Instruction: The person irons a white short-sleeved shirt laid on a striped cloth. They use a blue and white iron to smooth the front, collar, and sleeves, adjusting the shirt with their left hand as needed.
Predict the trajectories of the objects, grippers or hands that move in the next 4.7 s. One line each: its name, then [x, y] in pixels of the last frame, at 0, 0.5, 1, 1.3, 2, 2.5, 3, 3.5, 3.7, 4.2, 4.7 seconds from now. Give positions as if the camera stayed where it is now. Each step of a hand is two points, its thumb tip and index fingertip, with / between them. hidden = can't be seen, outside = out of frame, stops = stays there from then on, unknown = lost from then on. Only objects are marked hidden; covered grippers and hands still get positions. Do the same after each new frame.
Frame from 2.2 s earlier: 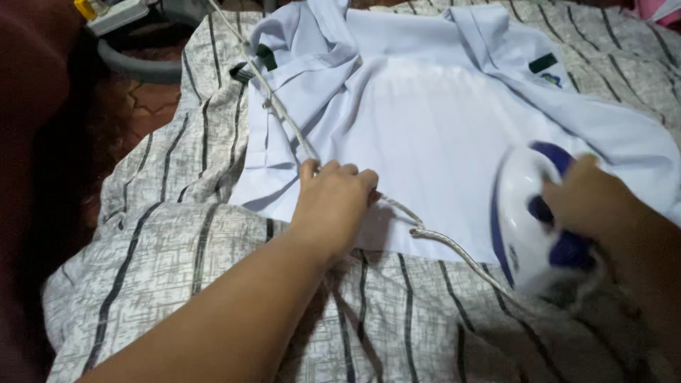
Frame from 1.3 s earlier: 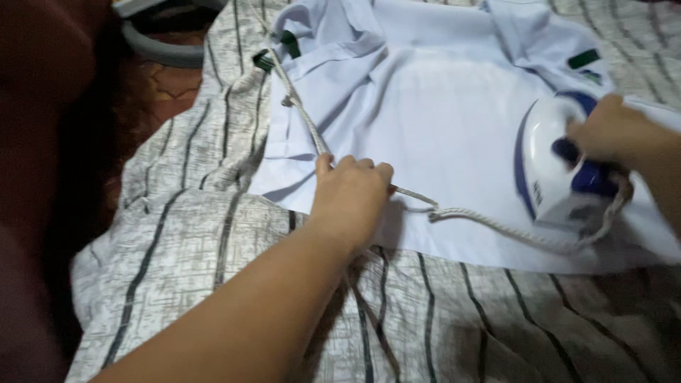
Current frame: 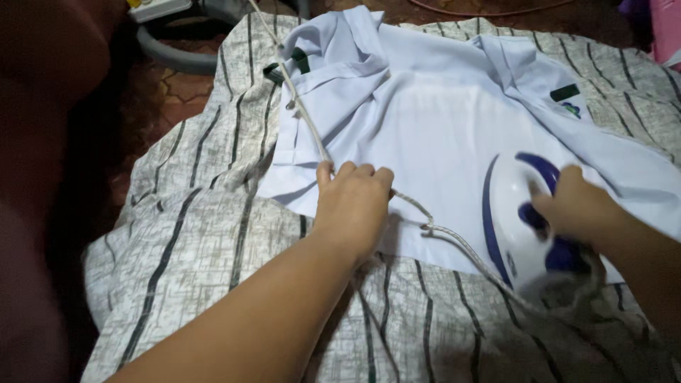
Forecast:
blue and white iron: [529, 223] [494, 147] [446, 205] [426, 161] [423, 152] [399, 167] [394, 144] [379, 147] [380, 174] [360, 159] [358, 152]
white short-sleeved shirt: [447, 138] [447, 138] [462, 124] [458, 108] [484, 107] [467, 121] [468, 117] [447, 115] [444, 130] [432, 111] [420, 102]
white braided power cord: [428, 226] [410, 217] [366, 227] [366, 227] [366, 227] [366, 227] [366, 227] [366, 227] [366, 227] [366, 227] [346, 246]
left hand: [381, 199]/[385, 191] [380, 198]/[380, 190] [314, 186]/[287, 175] [283, 161]/[257, 155] [265, 84]/[232, 73] [322, 103]/[298, 76] [305, 83]/[278, 92] [291, 126]/[268, 123] [280, 114]/[257, 114] [243, 117]/[200, 106] [293, 269]/[293, 243]
right hand: [542, 201]/[575, 188] [492, 117]/[528, 106] [448, 181]/[474, 163] [423, 134]/[448, 115] [418, 125]/[440, 109] [403, 147]/[419, 135] [395, 123]/[408, 110] [370, 123]/[388, 103] [379, 152]/[392, 134] [357, 141]/[370, 121] [343, 127]/[363, 103]

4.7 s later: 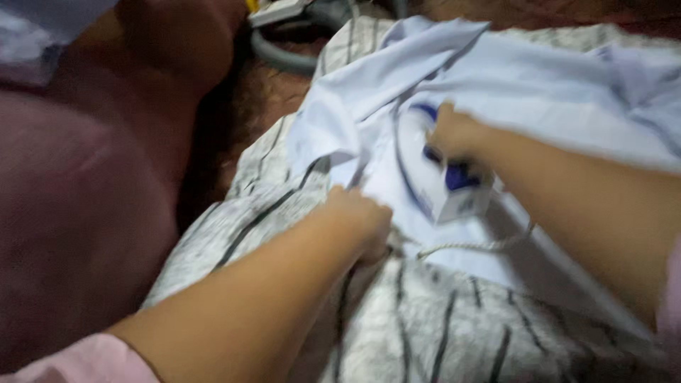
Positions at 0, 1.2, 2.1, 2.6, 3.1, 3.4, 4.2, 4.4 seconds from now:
blue and white iron: [438, 163] [445, 220] [462, 210] [444, 237] [485, 212] [431, 186] [424, 153] [427, 158]
white short-sleeved shirt: [516, 117] [526, 135] stops
white braided power cord: [420, 253] [421, 257] [431, 248] [428, 271] [413, 257] [384, 235] [359, 228] [361, 226]
left hand: [365, 267]/[366, 243] [349, 215]/[347, 207] [343, 210]/[339, 198] [354, 215]/[348, 202] [358, 194]/[352, 183] [350, 193]/[349, 181] [334, 198]/[340, 183] [336, 198]/[341, 184]
right hand: [427, 137]/[450, 114] [449, 215]/[422, 183] [473, 206]/[446, 177] [451, 238]/[426, 204] [489, 177]/[497, 177] [431, 148]/[456, 145] [421, 118]/[444, 117] [423, 120]/[447, 120]

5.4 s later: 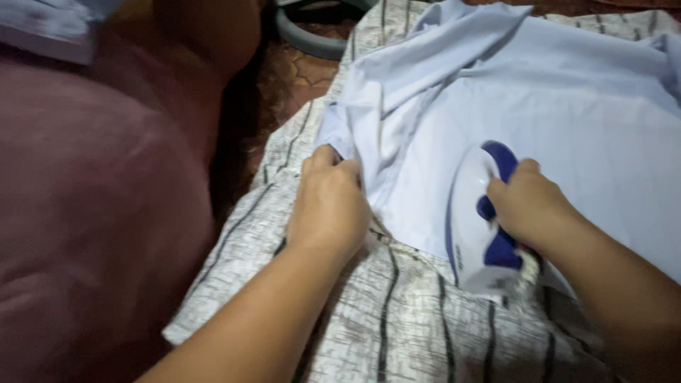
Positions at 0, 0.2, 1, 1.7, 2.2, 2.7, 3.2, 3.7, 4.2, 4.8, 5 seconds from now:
blue and white iron: [486, 218] [485, 168] [513, 153] [505, 185] [458, 199] [428, 183] [458, 134] [480, 178] [511, 204] [530, 136] [530, 210]
white braided power cord: [388, 240] [393, 241] [405, 238] [396, 241] [390, 243] [379, 242] [392, 241] [390, 240] [402, 246] [423, 220] [414, 246]
right hand: [496, 185]/[524, 184] [484, 132]/[515, 129] [517, 114]/[548, 122] [512, 146]/[543, 148] [466, 160]/[497, 153] [425, 138]/[456, 133] [459, 110]/[470, 98] [482, 139]/[514, 138] [519, 166]/[553, 169] [531, 98]/[559, 109] [543, 173]/[577, 175]

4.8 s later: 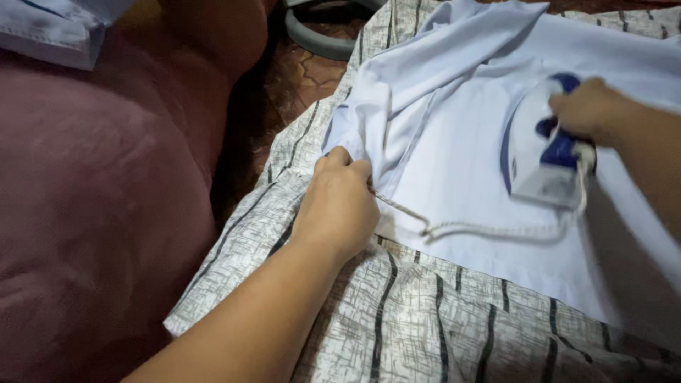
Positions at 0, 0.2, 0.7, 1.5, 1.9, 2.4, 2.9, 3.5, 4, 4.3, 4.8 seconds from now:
blue and white iron: [545, 141] [543, 220] [544, 161] [577, 140] [595, 215] [584, 162] [637, 260] [466, 249] [604, 284] [663, 273] [493, 185]
white braided power cord: [429, 230] [421, 258] [426, 244] [462, 225] [458, 231] [456, 213] [474, 254] [439, 299] [536, 301] [532, 302] [458, 290]
left hand: [356, 196]/[365, 186] [359, 198]/[367, 189] [364, 200]/[366, 188] [411, 193]/[410, 182] [405, 180]/[403, 165] [392, 172]/[386, 154] [399, 185]/[391, 170] [379, 236]/[376, 216] [419, 219]/[408, 208] [423, 220]/[415, 209] [420, 218]/[420, 206]
right hand: [547, 103]/[576, 114] [558, 181]/[596, 184] [547, 121]/[575, 130] [582, 104]/[614, 115] [606, 177]/[649, 184] [590, 124]/[621, 140] [655, 226]/outside [470, 246]/[456, 220] [599, 269]/[592, 232] [668, 250]/[675, 235] [486, 153]/[498, 130]

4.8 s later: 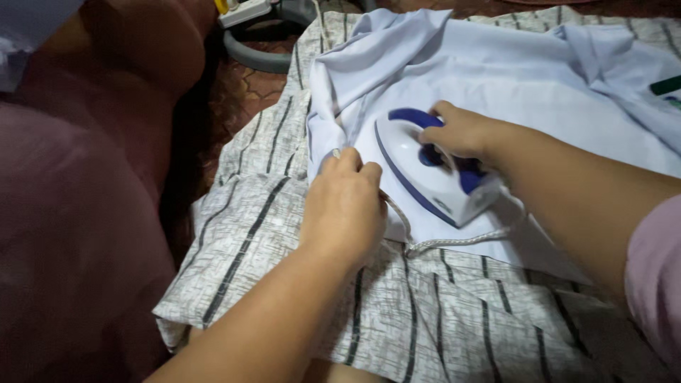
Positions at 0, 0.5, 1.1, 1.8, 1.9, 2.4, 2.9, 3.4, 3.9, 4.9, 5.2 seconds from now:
blue and white iron: [431, 167] [562, 175] [483, 173] outside outside outside [648, 151] [594, 152] [672, 169] [583, 220] [572, 220]
white short-sleeved shirt: [500, 106] [500, 106] [500, 106] [500, 106] [500, 106] [500, 106] [493, 151] [454, 138] [507, 143] [527, 147] [516, 145]
white braided power cord: [410, 247] [440, 229] [409, 244] [446, 243] [451, 244] [450, 252] [395, 228] [409, 265] stops
left hand: [372, 194]/[371, 184] [379, 199]/[374, 187] [374, 209]/[376, 194] [395, 231]/[395, 229] [398, 232]/[397, 231] [398, 241]/[400, 243] [314, 196]/[301, 194] [302, 147]/[301, 155] [454, 230]/[442, 193] [378, 229]/[357, 221] [383, 231]/[363, 223]
right hand: [421, 140]/[428, 121] [567, 140]/[593, 142] [471, 138]/[487, 135] outside outside outside outside [617, 155]/[633, 139] outside [601, 188]/[608, 191] [589, 190]/[597, 192]

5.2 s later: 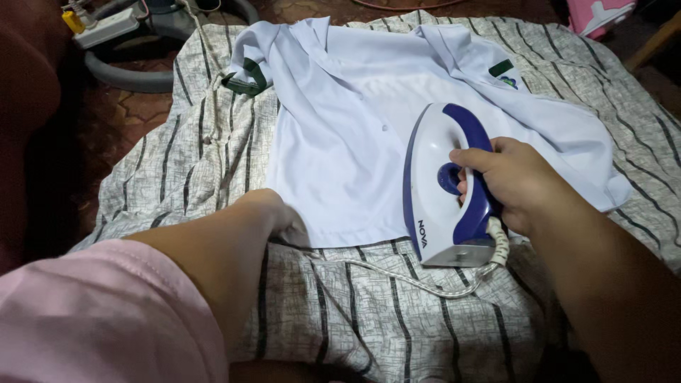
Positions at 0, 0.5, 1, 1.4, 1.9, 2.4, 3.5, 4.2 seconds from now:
blue and white iron: [449, 184] [456, 189] [441, 187] [407, 212] [401, 203] [393, 209] [334, 195] [315, 207]
white short-sleeved shirt: [394, 128] [398, 133] [392, 133] [406, 122] [419, 125] [407, 122] [390, 114] [390, 114]
white braided power cord: [319, 257] [319, 257] [319, 257] [319, 257] [319, 257] [319, 257] [302, 236] [308, 249]
left hand: [303, 230]/[283, 227] [257, 214]/[237, 216] [270, 213]/[253, 215] [271, 212]/[255, 214] [270, 203]/[256, 205] [259, 199]/[246, 203] [247, 215]/[233, 212] [262, 203]/[242, 210]
right hand: [454, 156]/[462, 157] [460, 164]/[468, 166] [447, 159]/[454, 163] [394, 183]/[400, 183] [389, 173]/[400, 174] [390, 180]/[406, 180] [332, 188]/[334, 170] [299, 201]/[295, 182]

